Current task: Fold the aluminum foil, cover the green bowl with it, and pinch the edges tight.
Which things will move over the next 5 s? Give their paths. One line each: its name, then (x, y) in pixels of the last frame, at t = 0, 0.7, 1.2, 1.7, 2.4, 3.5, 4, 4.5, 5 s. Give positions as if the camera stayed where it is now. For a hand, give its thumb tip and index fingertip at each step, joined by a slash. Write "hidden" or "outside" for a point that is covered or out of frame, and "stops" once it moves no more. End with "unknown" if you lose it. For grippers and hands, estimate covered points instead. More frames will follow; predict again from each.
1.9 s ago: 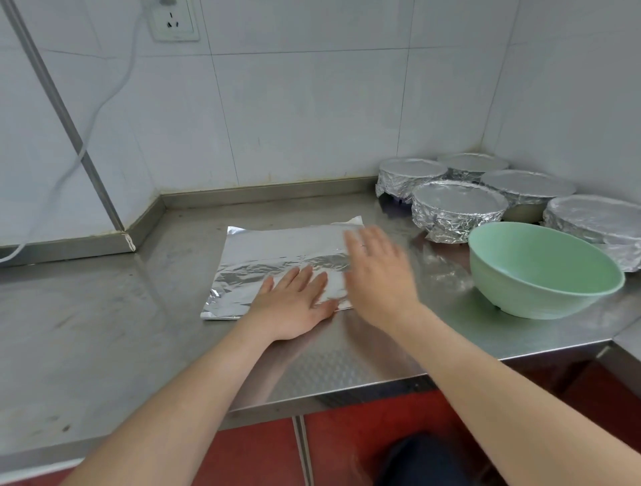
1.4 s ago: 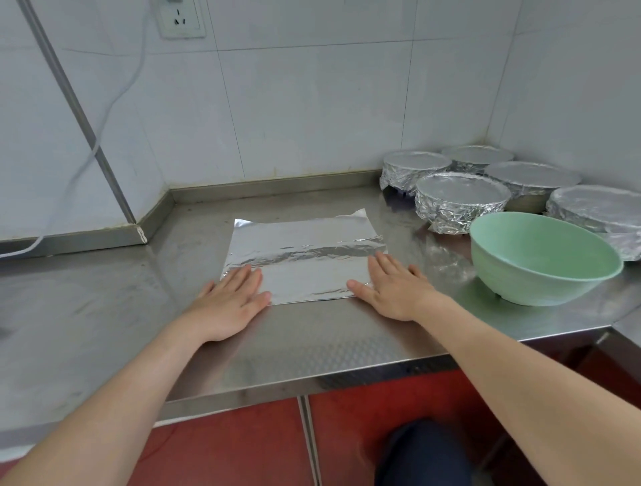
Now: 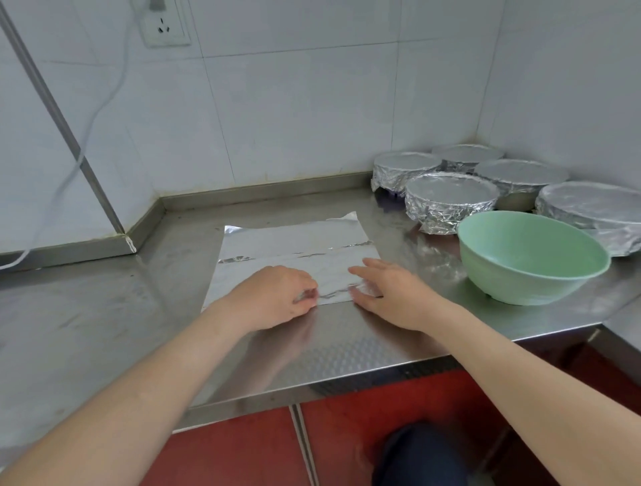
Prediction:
aluminum foil sheet: (293, 261) (293, 263) (285, 262) (366, 246) (529, 28) (270, 216) (270, 234) (277, 235) (279, 233)
green plastic bowl: (530, 257) (530, 257) (530, 257) (530, 257) (509, 252) (281, 250) (293, 261) stops
left hand: (317, 296)/(314, 295) (358, 300)/(332, 291) (364, 253)/(359, 263) (418, 147)/(417, 149) (443, 243)/(455, 251) (231, 234)/(251, 217) (279, 258)/(280, 254) (268, 254)/(273, 251) (298, 241)/(304, 249)
right hand: (353, 289)/(347, 261) (374, 256)/(374, 246) (389, 258)/(392, 231) (403, 222)/(391, 219) (585, 123)/(581, 47) (315, 237)/(292, 230) (325, 249)/(311, 242) (337, 252)/(330, 252) (332, 250)/(326, 250)

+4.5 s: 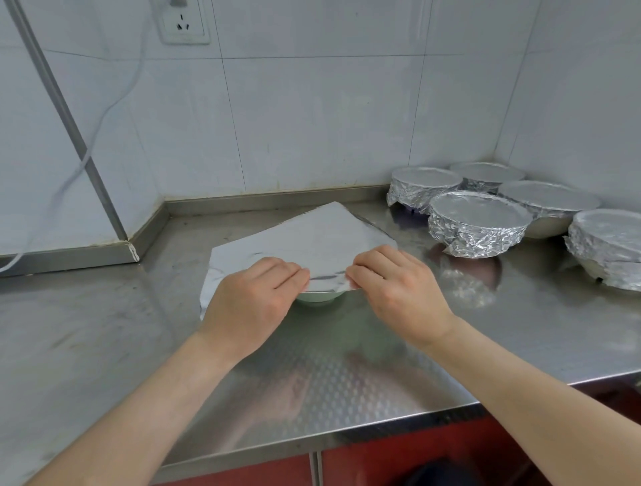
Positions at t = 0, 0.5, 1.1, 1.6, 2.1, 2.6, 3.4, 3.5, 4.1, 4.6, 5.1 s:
aluminum foil sheet: (302, 255) (305, 253) (310, 254) (309, 257) (306, 254) (316, 259) (334, 285) (338, 285) (346, 288) (352, 286) (352, 282)
green plastic bowl: (319, 287) (319, 287) (319, 287) (319, 287) (319, 282) (325, 288) (336, 305) (338, 307) (346, 305) (350, 303) (350, 302)
left hand: (292, 276)/(298, 272) (327, 263)/(332, 272) (316, 272)/(320, 266) (301, 277)/(306, 269) (304, 273)/(308, 272) (301, 276)/(311, 277) (342, 317)/(342, 306) (339, 316)/(341, 305) (317, 286)/(324, 281) (351, 318)/(350, 299) (350, 310)/(349, 301)
right hand: (365, 276)/(359, 276) (360, 273)/(355, 273) (351, 296)/(351, 257) (387, 269)/(357, 255) (329, 271)/(327, 276) (356, 299)/(348, 285) (340, 324)/(343, 311) (342, 324)/(348, 311) (375, 336)/(352, 272) (395, 312)/(361, 296) (377, 304)/(364, 297)

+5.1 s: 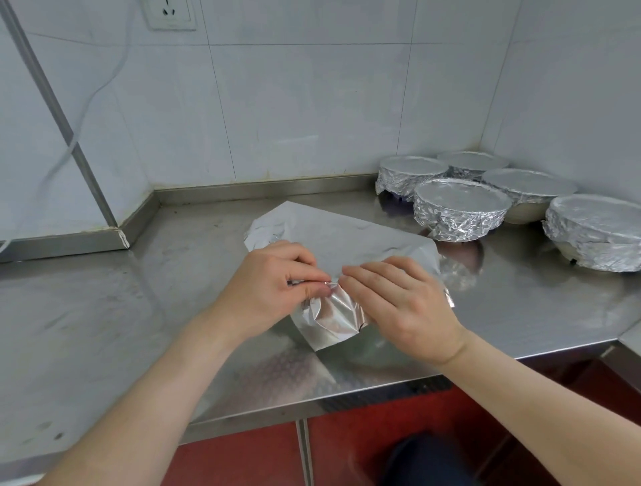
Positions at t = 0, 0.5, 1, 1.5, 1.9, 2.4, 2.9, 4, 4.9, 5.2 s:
green plastic bowl: (333, 279) (336, 276) (337, 277) (337, 273) stops
left hand: (332, 287)/(331, 278) (336, 278)/(334, 270) (344, 280)/(346, 263) (336, 277)/(339, 271) (314, 276)/(319, 273) (350, 292)/(343, 274) (342, 276)/(332, 277) (357, 278)/(355, 260) (329, 271)/(324, 275) (324, 260)/(323, 264)
right hand: (358, 281)/(346, 275) (369, 279)/(345, 274) (350, 263)/(337, 265) (353, 290)/(356, 283) (357, 246)/(351, 259) (350, 288)/(344, 278) (345, 293)/(350, 285) (353, 283)/(353, 279) (331, 289)/(337, 286) (356, 265)/(350, 262)

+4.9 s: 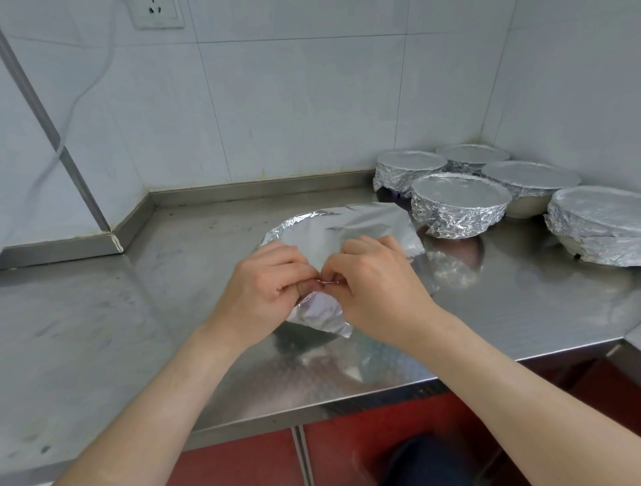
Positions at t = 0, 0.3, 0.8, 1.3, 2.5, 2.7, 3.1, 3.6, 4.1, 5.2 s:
aluminum foil sheet: (333, 256) (336, 262) (340, 259) (341, 260) (346, 265) (347, 265) (345, 263) (348, 272) (346, 273) (337, 272)
green plastic bowl: (329, 273) (331, 274) (334, 273) stops
left hand: (320, 274)/(316, 278) (313, 263)/(313, 266) (332, 287)/(329, 285) (323, 285)/(324, 273) (334, 286)/(337, 276) (333, 288)/(338, 278) (331, 274)/(330, 277) (318, 267)/(327, 256) (337, 286)/(336, 277) (334, 276)/(330, 272)
right hand: (323, 292)/(329, 288) (347, 267)/(341, 265) (342, 289)/(339, 285) (326, 286)/(326, 286) (338, 289)/(333, 284) (339, 291)/(342, 285) (356, 294)/(353, 290) (342, 270)/(351, 284) (341, 286)/(344, 287) (345, 279)/(346, 276)

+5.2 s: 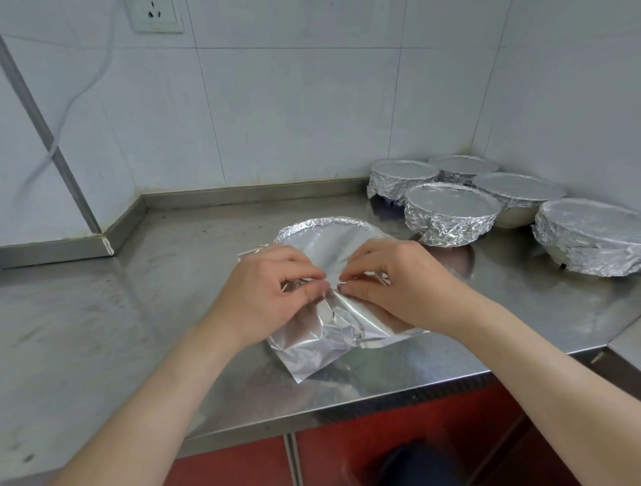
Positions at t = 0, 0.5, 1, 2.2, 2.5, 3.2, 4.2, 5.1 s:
left hand: (329, 282)/(326, 278) (332, 279)/(330, 282) (301, 253)/(310, 247) (316, 283)/(313, 281) (321, 286)/(319, 271) (320, 280)/(317, 278) (338, 274)/(337, 276) (351, 279)/(356, 275)
right hand: (341, 286)/(341, 282) (346, 296)/(351, 291) (336, 270)/(342, 277) (346, 293)/(344, 288) (330, 284)/(334, 277) (341, 285)/(339, 278) (346, 288)/(347, 283) (359, 285)/(362, 278)

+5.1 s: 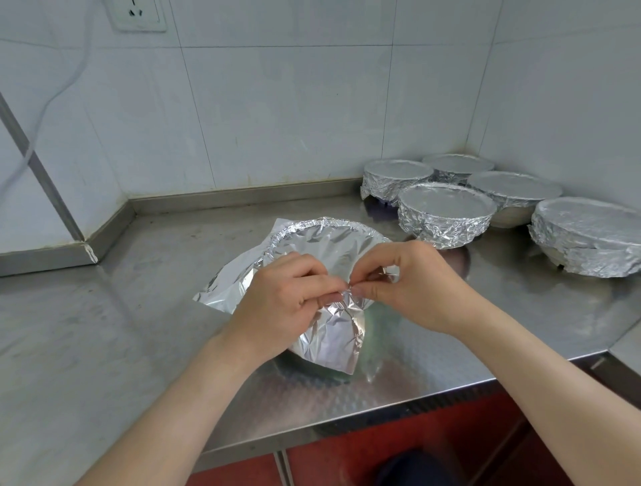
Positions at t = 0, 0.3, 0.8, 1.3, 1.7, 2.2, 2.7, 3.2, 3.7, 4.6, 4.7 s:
left hand: (340, 288)/(345, 283) (342, 288)/(339, 284) (320, 284)/(321, 287) (359, 296)/(345, 292) (353, 299)/(346, 290) (325, 273)/(328, 274) (377, 294)/(370, 293) (373, 296)/(381, 290) (374, 286)/(370, 295) (363, 228)/(362, 221) (363, 228)/(362, 226)
right hand: (349, 293)/(351, 286) (358, 293)/(358, 290) (348, 273)/(343, 279) (349, 303)/(341, 294) (349, 296)/(340, 291) (378, 265)/(384, 225) (376, 287)/(362, 252) (385, 280)/(369, 255) (385, 282)/(369, 257) (379, 260)/(384, 244) (376, 260)/(388, 247)

